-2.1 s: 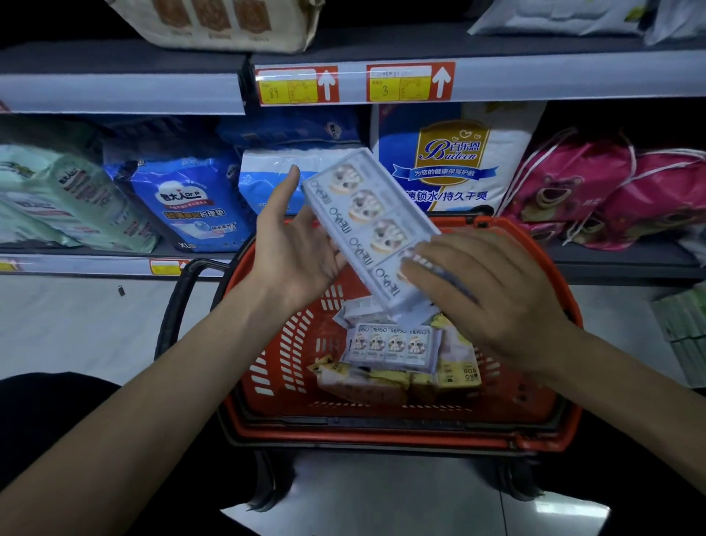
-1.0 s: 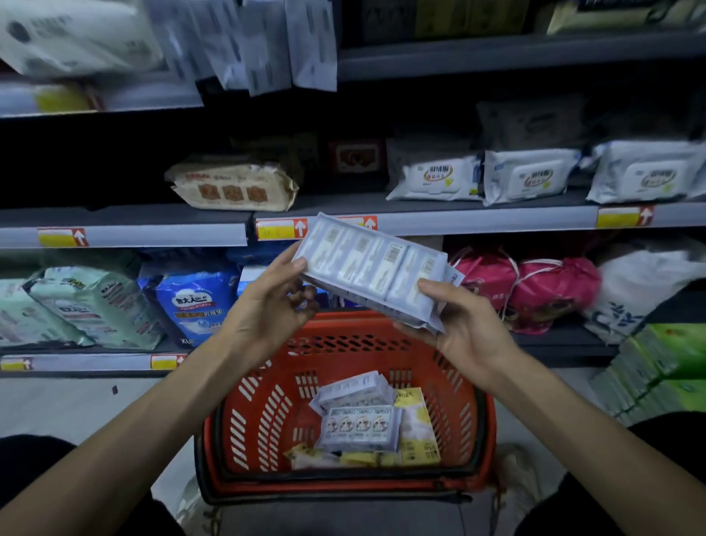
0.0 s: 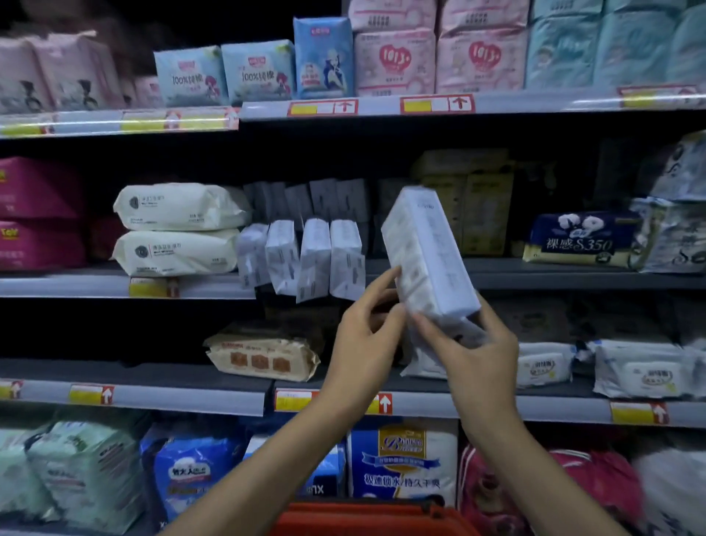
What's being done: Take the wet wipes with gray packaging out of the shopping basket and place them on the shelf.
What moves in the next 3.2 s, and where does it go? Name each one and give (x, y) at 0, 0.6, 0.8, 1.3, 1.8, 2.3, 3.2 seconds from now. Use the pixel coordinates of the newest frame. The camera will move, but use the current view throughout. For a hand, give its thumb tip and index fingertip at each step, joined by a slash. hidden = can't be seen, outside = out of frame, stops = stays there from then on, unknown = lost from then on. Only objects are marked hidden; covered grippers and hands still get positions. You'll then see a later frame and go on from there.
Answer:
gray wet wipes pack: (429, 256) (380, 250) (384, 252) (384, 252) (384, 252) hidden hidden
left hand: (401, 299)/(396, 260) (368, 297)/(361, 249) (372, 306)/(362, 260) (360, 419)/(357, 362) outside/(349, 513) outside outside
right hand: (412, 314)/(434, 280) (360, 285)/(369, 258) (370, 305)/(391, 257) (380, 453)/(384, 378) outside outside outside

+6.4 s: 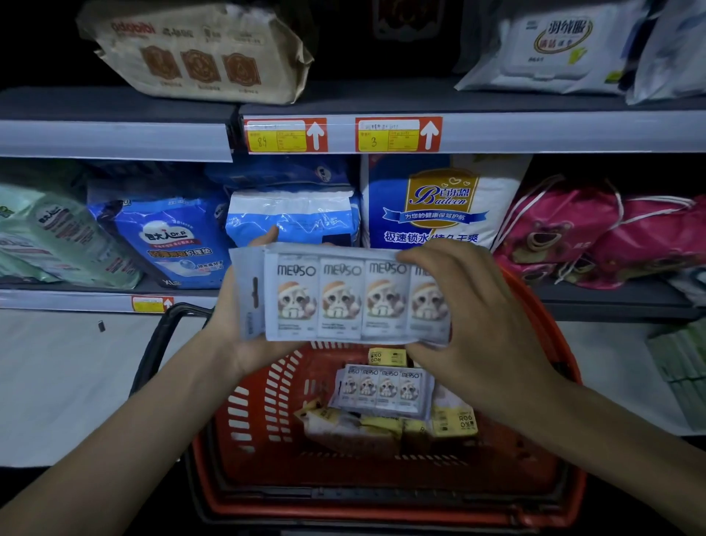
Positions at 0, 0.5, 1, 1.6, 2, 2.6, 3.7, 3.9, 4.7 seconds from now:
gray wet wipes pack: (347, 295) (357, 296) (366, 242) (344, 183) outside hidden hidden hidden hidden
left hand: (290, 228)/(333, 258) (358, 276)/(375, 289) (363, 267)/(384, 248) (301, 158)/(339, 165) (233, 95)/(292, 91) unknown
right hand: (418, 335)/(406, 256) (432, 271)/(407, 232) (385, 340)/(404, 255) (413, 278)/(413, 194) (414, 264)/(420, 75) unknown

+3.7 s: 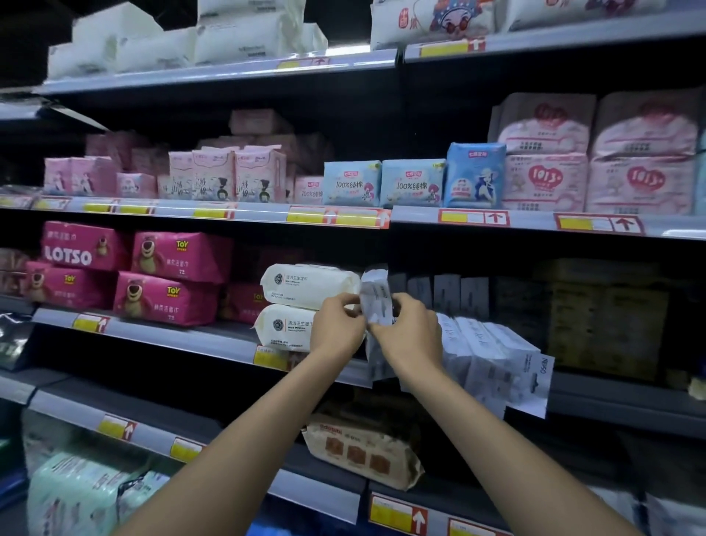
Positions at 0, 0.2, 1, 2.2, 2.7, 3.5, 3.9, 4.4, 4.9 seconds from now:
left hand: (363, 318)/(372, 306) (363, 328)/(353, 303) (450, 515)/(437, 415) outside outside outside outside outside outside
right hand: (377, 317)/(384, 311) (374, 326)/(396, 298) outside/(513, 419) outside outside outside outside outside outside

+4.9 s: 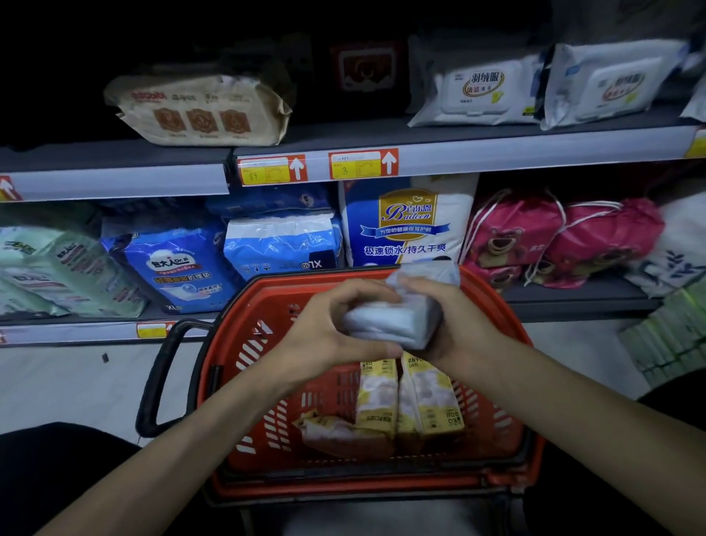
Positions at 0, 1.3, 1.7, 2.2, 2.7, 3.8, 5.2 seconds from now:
gray wet wipes pack: (399, 309) (314, 304) (318, 285) (345, 222) (319, 131) outside outside
left hand: (390, 342)/(384, 298) (296, 270)/(332, 291) (294, 254)/(337, 263) (313, 240)/(333, 226) (277, 164)/(264, 106) unknown
right hand: (398, 280)/(382, 291) (377, 328)/(357, 310) (330, 391)/(347, 284) (366, 297)/(375, 233) (349, 261)/(370, 130) unknown

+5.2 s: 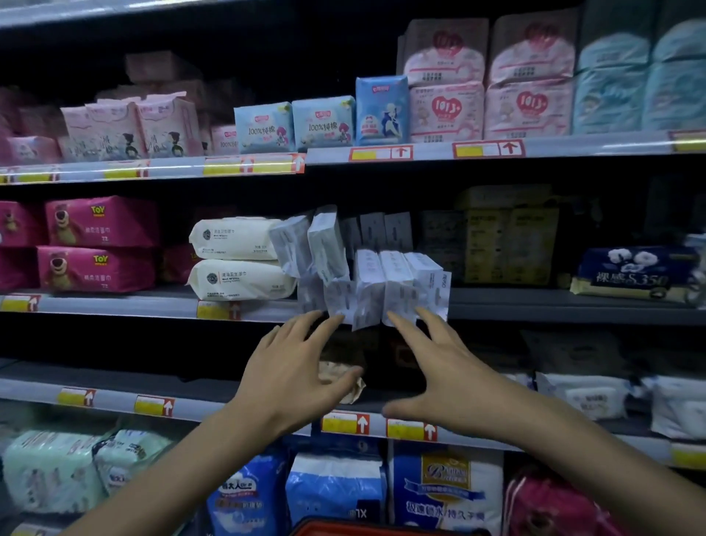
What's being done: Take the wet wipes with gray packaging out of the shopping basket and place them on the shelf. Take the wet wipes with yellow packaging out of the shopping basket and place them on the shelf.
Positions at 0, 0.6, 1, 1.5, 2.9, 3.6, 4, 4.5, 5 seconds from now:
left hand: (360, 366)/(342, 310) outside/(377, 498) outside outside outside outside outside outside outside
right hand: (379, 415)/(390, 307) outside/(441, 517) outside outside outside outside outside outside/(424, 535) outside

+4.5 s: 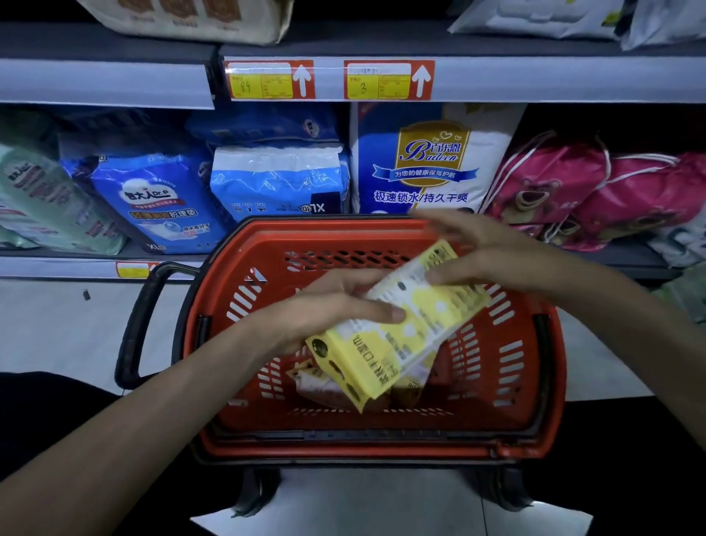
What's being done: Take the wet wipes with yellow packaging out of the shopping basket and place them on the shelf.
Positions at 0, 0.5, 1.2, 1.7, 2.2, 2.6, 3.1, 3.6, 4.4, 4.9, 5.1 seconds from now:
yellow wet wipes pack: (395, 323) (402, 289) (367, 261) (421, 270) (471, 248) (504, 179) hidden hidden hidden hidden hidden
left hand: (400, 313)/(412, 283) (348, 229)/(362, 270) (363, 214)/(339, 208) (402, 183)/(398, 207) (410, 222)/(417, 219) (457, 220)/(466, 164) outside unknown
right hand: (420, 282)/(400, 217) (438, 277)/(432, 251) (364, 312)/(393, 273) (399, 288)/(419, 247) (442, 262)/(438, 231) (477, 182)/(503, 151) unknown

